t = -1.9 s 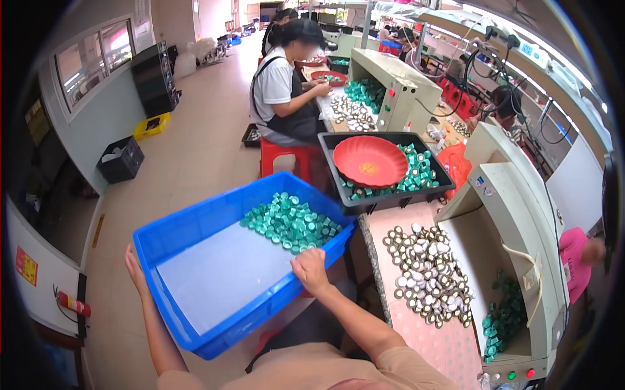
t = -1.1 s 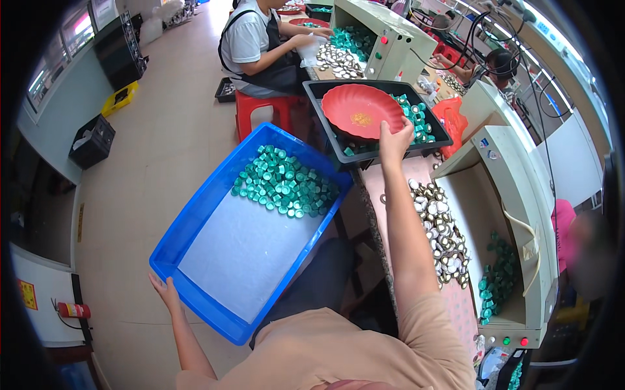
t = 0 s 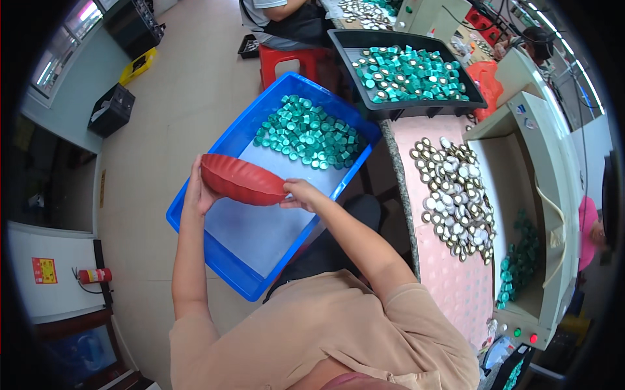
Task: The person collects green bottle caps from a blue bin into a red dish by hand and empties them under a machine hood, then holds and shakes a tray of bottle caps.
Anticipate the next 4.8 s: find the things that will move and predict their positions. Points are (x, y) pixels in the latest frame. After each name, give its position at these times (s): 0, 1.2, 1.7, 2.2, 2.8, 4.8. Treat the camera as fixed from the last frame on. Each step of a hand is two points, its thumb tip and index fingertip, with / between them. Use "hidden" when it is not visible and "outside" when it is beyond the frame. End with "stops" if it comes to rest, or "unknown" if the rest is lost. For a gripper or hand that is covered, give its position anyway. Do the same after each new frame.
red scalloped dish: (244, 180) (287, 141) (288, 142) (252, 184) stops
bunch of green bottle caps: (308, 134) (319, 114) (310, 113) (302, 119) (314, 123) (303, 162)
left hand: (194, 154)/(217, 153) (260, 110)/(271, 118) (267, 109)/(274, 121) (219, 181)/(227, 177) (300, 102)/(283, 107) (293, 163)/(308, 165)
right hand: (281, 189)/(277, 185) (347, 131)/(351, 141) (311, 128)/(321, 130) (328, 133)/(337, 128) (346, 130)/(348, 137) (296, 160)/(305, 157)

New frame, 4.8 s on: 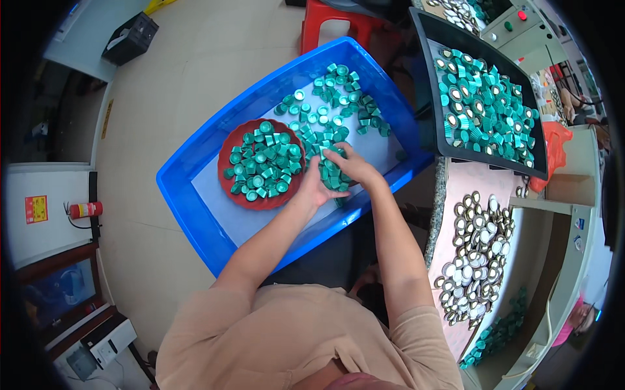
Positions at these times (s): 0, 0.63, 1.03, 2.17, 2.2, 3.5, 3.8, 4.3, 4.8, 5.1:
bunch of green bottle caps: (330, 166) (270, 162) (270, 162) (329, 114) (334, 113) (256, 162) (271, 167) (321, 145) (298, 132) (268, 147)
left hand: (317, 153)/(335, 158) (285, 181)/(283, 168) (297, 186)/(291, 177) (326, 83)/(311, 75) (329, 83)/(314, 76) (250, 131)/(247, 122) (294, 102)/(283, 92) (346, 117)/(336, 122) (327, 109)/(325, 109) (273, 116)/(275, 119)
right hand: (322, 153)/(334, 147) (338, 193)/(343, 190) (341, 154)/(343, 152) (364, 125)/(368, 130) (365, 122)/(368, 127) (287, 141)/(294, 134) (344, 157)/(372, 155) (349, 133)/(343, 136) (330, 118)/(326, 119) (282, 128)/(279, 123)

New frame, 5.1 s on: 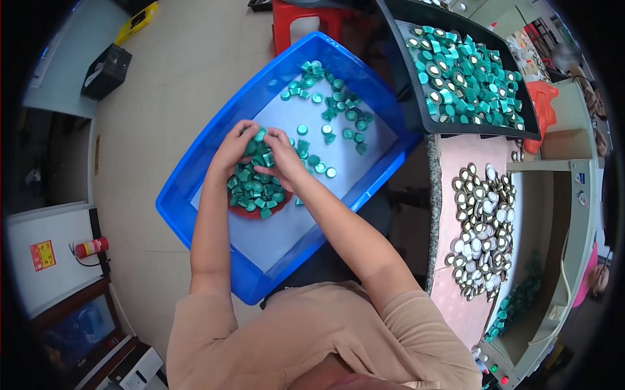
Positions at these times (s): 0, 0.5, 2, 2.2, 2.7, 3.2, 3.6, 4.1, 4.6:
red scalloped dish: (257, 178) (260, 173) (520, 276) (537, 259) (531, 274) (538, 296) (433, 281) (379, 217) (289, 218)
bunch of green bottle caps: (257, 156) (261, 170) (522, 263) (540, 246) (536, 260) stops
left hand: (257, 125)/(259, 127) (213, 184)/(212, 178) (530, 212)/(522, 202) (549, 196)/(539, 195) (546, 208)/(536, 208) (558, 220)/(545, 219) (313, 218)/(328, 168) (312, 206)/(303, 174) (237, 153)/(249, 148)
right hand: (267, 135)/(263, 131) (291, 172)/(295, 166) (517, 292)/(513, 280) (532, 280)/(528, 272) (525, 294)/(522, 286) (525, 308)/(525, 295) (468, 277)/(457, 266) (447, 251)/(425, 236) (329, 210)/(327, 188)

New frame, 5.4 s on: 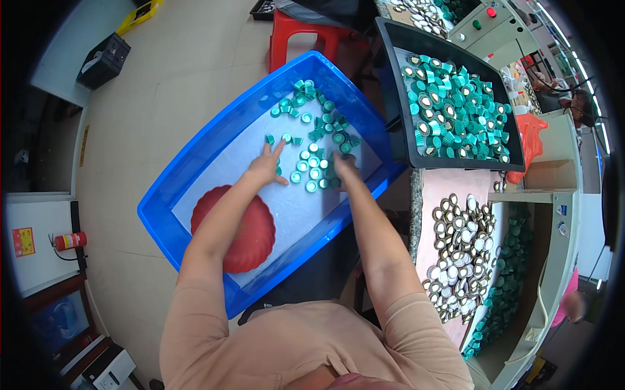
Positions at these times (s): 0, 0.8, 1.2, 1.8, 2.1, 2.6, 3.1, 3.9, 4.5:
red scalloped dish: (234, 229) (234, 229) (234, 229) (237, 225) (238, 228) (252, 215) (258, 216) stops
bunch of green bottle caps: (314, 161) (234, 204) (309, 120) (309, 120) (309, 120) (309, 120) (315, 118) (259, 189) (261, 227)
left hand: (286, 186)/(284, 142) (234, 215)/(232, 187) (204, 214)/(191, 193) (202, 209)/(201, 205) (201, 219)/(201, 213) (214, 209)/(210, 200) (295, 106)/(280, 101) (256, 168)/(258, 163) (296, 191)/(285, 159)
right hand: (333, 151)/(349, 154) (241, 194)/(243, 184) (292, 209)/(284, 181) (288, 183)/(285, 174) (276, 193)/(270, 187) (267, 188)/(264, 173) (345, 126)/(353, 125) (264, 180)/(267, 166) (299, 168)/(293, 146)

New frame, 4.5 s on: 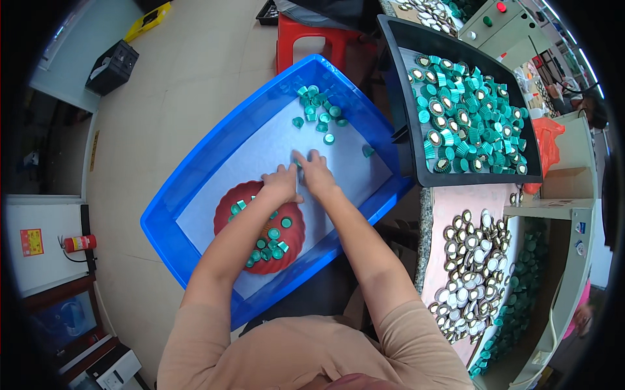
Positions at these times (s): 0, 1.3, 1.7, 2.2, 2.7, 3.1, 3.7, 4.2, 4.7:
red scalloped dish: (260, 228) (260, 228) (260, 228) (260, 228) (260, 228) (251, 235) (250, 208) (315, 142) (319, 141)
bunch of green bottle caps: (264, 239) (324, 118) (334, 138) (335, 155) (274, 211) (250, 239) (248, 213) (319, 143) (323, 143)
left hand: (301, 203)/(290, 169) (315, 90)/(301, 86) (338, 119)/(330, 114) (340, 141)/(339, 140) (265, 199)/(268, 195) (227, 241)/(216, 234) (206, 236)/(210, 225) (315, 190)/(306, 165) (310, 252)/(325, 237)
right hand: (304, 178)/(298, 155) (349, 138)/(361, 141) (352, 129)/(350, 132) (354, 142)/(349, 145) (283, 195)/(278, 192) (267, 227)/(270, 224) (300, 197)/(300, 192) (353, 168)/(351, 165) (352, 170)/(353, 167)

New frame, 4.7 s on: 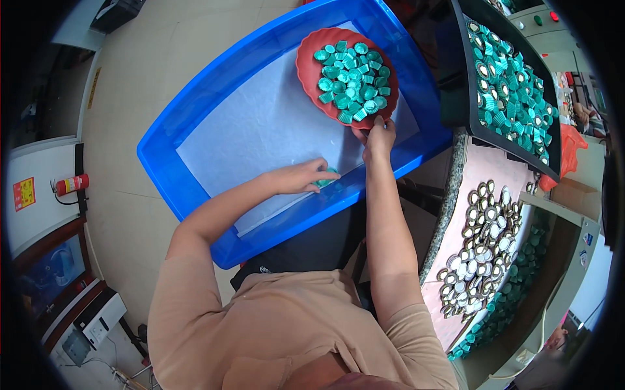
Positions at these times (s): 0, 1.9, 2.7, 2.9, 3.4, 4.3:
blue plastic bin: (291, 132) (205, 167) (207, 151) (224, 151) (232, 142) (232, 142)
red scalloped dish: (348, 78) (286, 110) (345, 176) (350, 192) (341, 241) (354, 273)
red plastic stool: hidden (290, 105) (290, 105) (290, 105) (290, 105) (325, 146)
bunch of green bottle caps: (353, 80) (284, 123) (320, 189) (321, 199) (321, 241) (365, 306)
left hand: (318, 194)/(337, 180) (174, 269)/(176, 257) (199, 215)/(201, 213) (204, 212)/(206, 211) (223, 145)/(223, 141) (290, 147)/(281, 127)
right hand: (378, 114)/(378, 113) (345, 174)/(339, 157) (357, 244)/(360, 227) (356, 256)/(363, 237) (352, 286)/(359, 272) (378, 337)/(382, 321)

